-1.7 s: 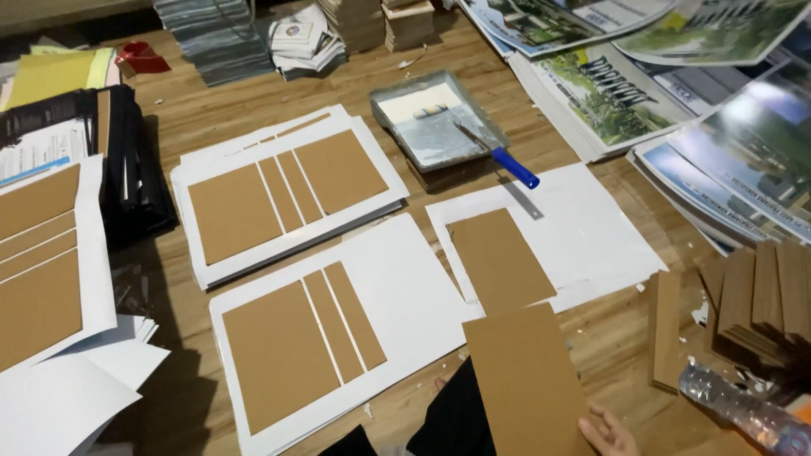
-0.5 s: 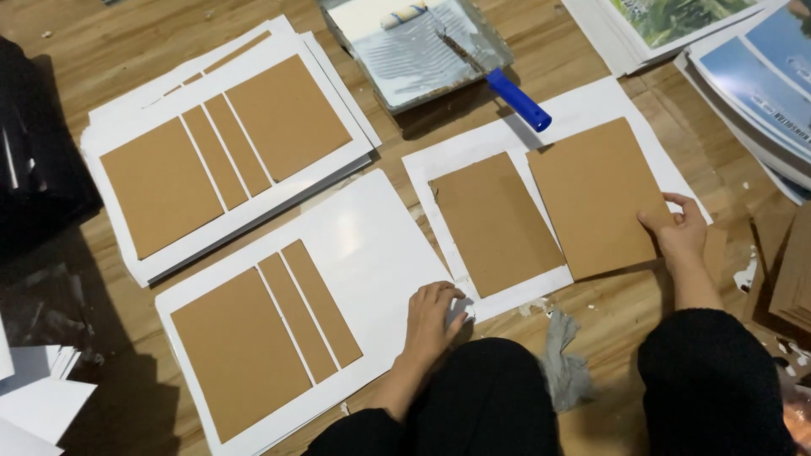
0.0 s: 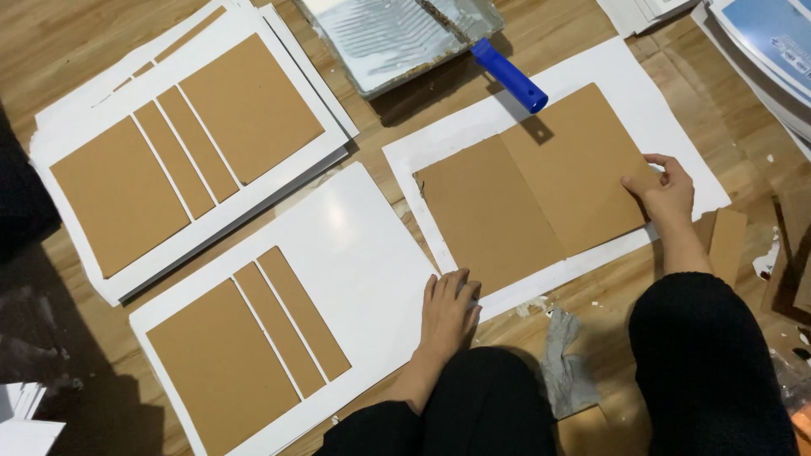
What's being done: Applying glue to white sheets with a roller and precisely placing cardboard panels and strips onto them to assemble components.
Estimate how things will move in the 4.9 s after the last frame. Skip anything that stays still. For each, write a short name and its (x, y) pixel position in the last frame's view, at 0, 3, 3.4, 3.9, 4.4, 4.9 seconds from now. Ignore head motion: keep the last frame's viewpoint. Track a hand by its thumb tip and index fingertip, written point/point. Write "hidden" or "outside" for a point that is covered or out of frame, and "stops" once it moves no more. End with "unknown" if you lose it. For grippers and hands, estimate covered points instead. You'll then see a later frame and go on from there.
brown cardboard panel: (582, 171) (571, 191) stops
glue roller with blue handle: (461, 34) (458, 107) (602, 272) (556, 329) (539, 325) (537, 319)
left hand: (476, 307)/(475, 283) outside outside outside/(417, 415) outside/(414, 416) outside/(418, 412)
right hand: (629, 183)/(645, 159) (547, 155)/(510, 113) (708, 366)/(706, 305) (650, 398)/(618, 344) (649, 392)/(606, 334) (631, 375)/(600, 321)

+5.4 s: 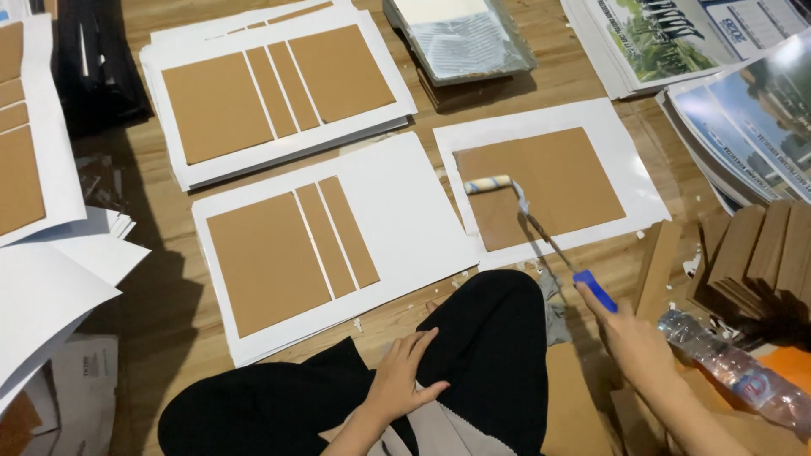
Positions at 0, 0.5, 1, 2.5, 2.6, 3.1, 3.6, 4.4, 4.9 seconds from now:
glue roller with blue handle: (553, 244) (589, 288) (539, 179) (596, 209) (612, 243) (619, 285) (548, 188) (589, 285) (597, 316)
right hand: (605, 326)/(585, 283) (657, 378)/(640, 336) (582, 235)/(565, 207) (653, 273)/(632, 239) (692, 337)/(657, 277) (710, 376)/(687, 329) (601, 243)/(578, 212) (671, 377)/(638, 319) (687, 414)/(658, 365)

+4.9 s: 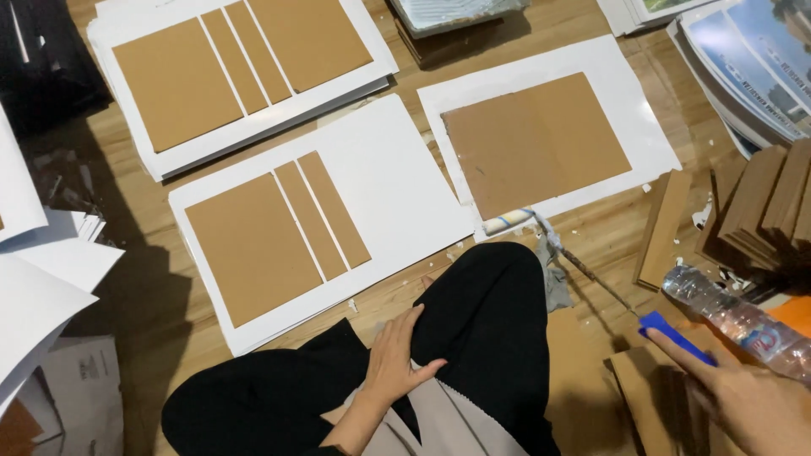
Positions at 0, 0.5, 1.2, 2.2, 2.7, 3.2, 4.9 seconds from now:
glue roller with blue handle: (598, 282) (646, 189) (662, 233) (678, 171) (682, 191) (685, 157) hidden
right hand: (688, 378)/(660, 331) (717, 254)/(697, 220) (745, 321)/(718, 274) (746, 226)/(719, 184) (771, 266)/(742, 227) (734, 202)/(726, 184) unknown

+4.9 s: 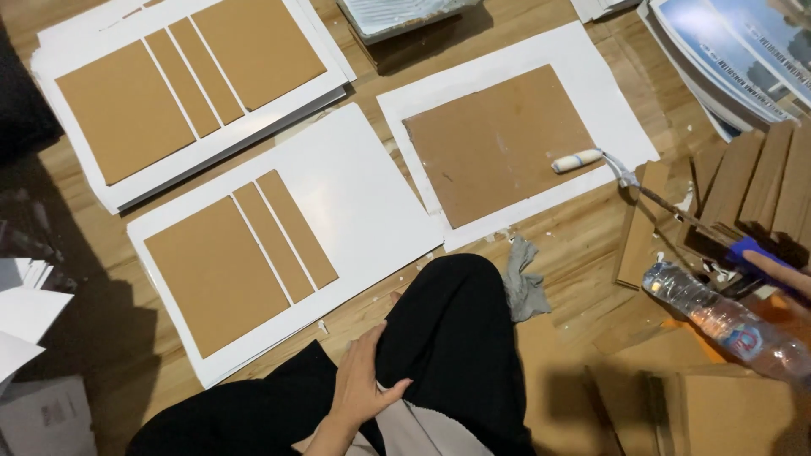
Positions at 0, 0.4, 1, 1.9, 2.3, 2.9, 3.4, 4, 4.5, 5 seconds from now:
glue roller with blue handle: hidden (664, 169) (657, 151) (611, 120) (659, 228) (593, 150) (645, 245) (538, 137) (606, 261) (495, 154)

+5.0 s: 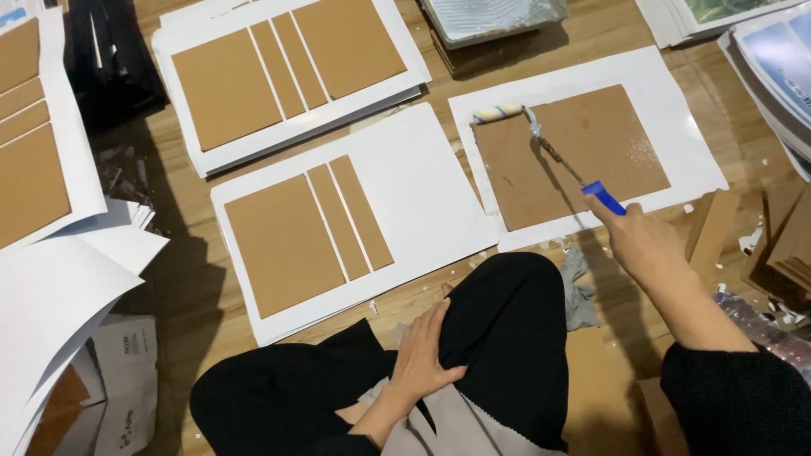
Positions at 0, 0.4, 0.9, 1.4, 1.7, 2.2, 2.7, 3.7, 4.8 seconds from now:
brown cardboard panel: (525, 168) (525, 168) (525, 168) (525, 168) (525, 168) (525, 168) (534, 170) (512, 137) (396, 194)
glue roller with blue handle: (563, 163) (598, 257) (644, 235) (556, 27) (527, 11) (543, 32) (543, 32) (543, 32) hidden
left hand: (468, 368)/(446, 300) (472, 368)/(446, 303) (469, 375)/(446, 308) (437, 339)/(439, 318) (422, 298)/(427, 283) (482, 213)/(499, 222) (511, 216)/(512, 223) (403, 239)/(404, 231) (379, 241)/(358, 208)
right hand: (620, 232)/(598, 195) (680, 373)/(639, 316) (728, 348)/(720, 301) (604, 86)/(606, 49) (556, 63)/(561, 44) (598, 221)/(609, 217) (598, 235)/(596, 225) (571, 144)/(577, 140) (452, 193)/(458, 197)

